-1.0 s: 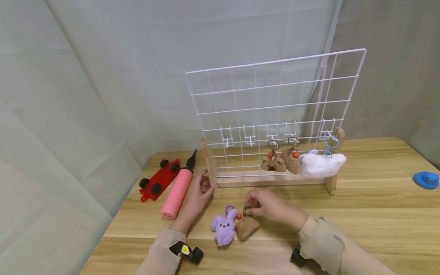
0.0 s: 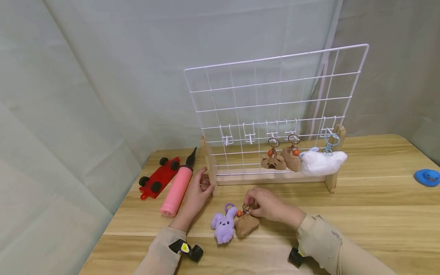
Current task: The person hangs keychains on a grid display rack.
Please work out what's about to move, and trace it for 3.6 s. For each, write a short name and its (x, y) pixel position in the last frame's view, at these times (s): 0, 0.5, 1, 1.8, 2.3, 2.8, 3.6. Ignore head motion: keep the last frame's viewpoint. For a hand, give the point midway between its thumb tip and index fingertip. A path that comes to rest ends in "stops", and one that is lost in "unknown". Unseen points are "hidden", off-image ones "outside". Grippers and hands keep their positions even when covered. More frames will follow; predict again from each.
brown plush keychain with orange bead: (246, 224) (246, 223) (246, 223) (249, 223) (253, 211) (259, 202) (258, 185)
right hand: (242, 210) (242, 209) (242, 207) (243, 199) (246, 192) (249, 184) (250, 163)

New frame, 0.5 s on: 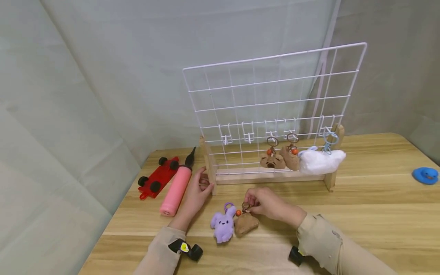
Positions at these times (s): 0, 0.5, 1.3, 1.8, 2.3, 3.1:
brown plush keychain with orange bead: (245, 222) (246, 223) (248, 222) (252, 210) (258, 201) (256, 184)
right hand: (242, 208) (242, 206) (242, 198) (245, 191) (249, 183) (249, 162)

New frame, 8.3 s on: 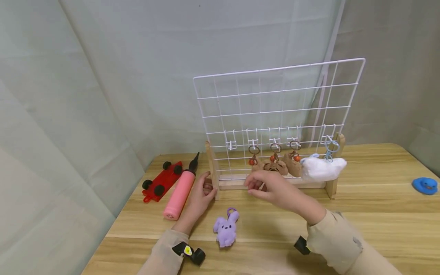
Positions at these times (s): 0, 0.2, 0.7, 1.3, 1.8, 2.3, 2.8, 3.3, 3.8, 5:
right hand: (240, 191) (237, 193) (234, 195) (226, 202) (224, 207) (224, 213) (225, 214) (226, 213) (227, 213) (227, 209)

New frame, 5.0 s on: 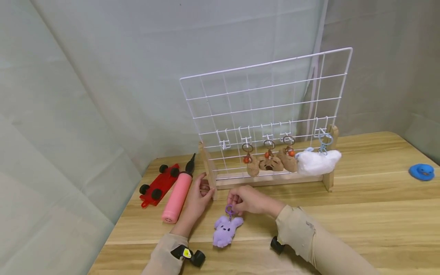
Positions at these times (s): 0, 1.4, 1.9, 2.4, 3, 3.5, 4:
purple bunny plush keychain: (225, 231) (228, 217) (231, 207) (230, 198) (230, 181) (229, 169) (228, 168)
right hand: (225, 208) (216, 200) (219, 189) (220, 178) (219, 161) (218, 150) (217, 149)

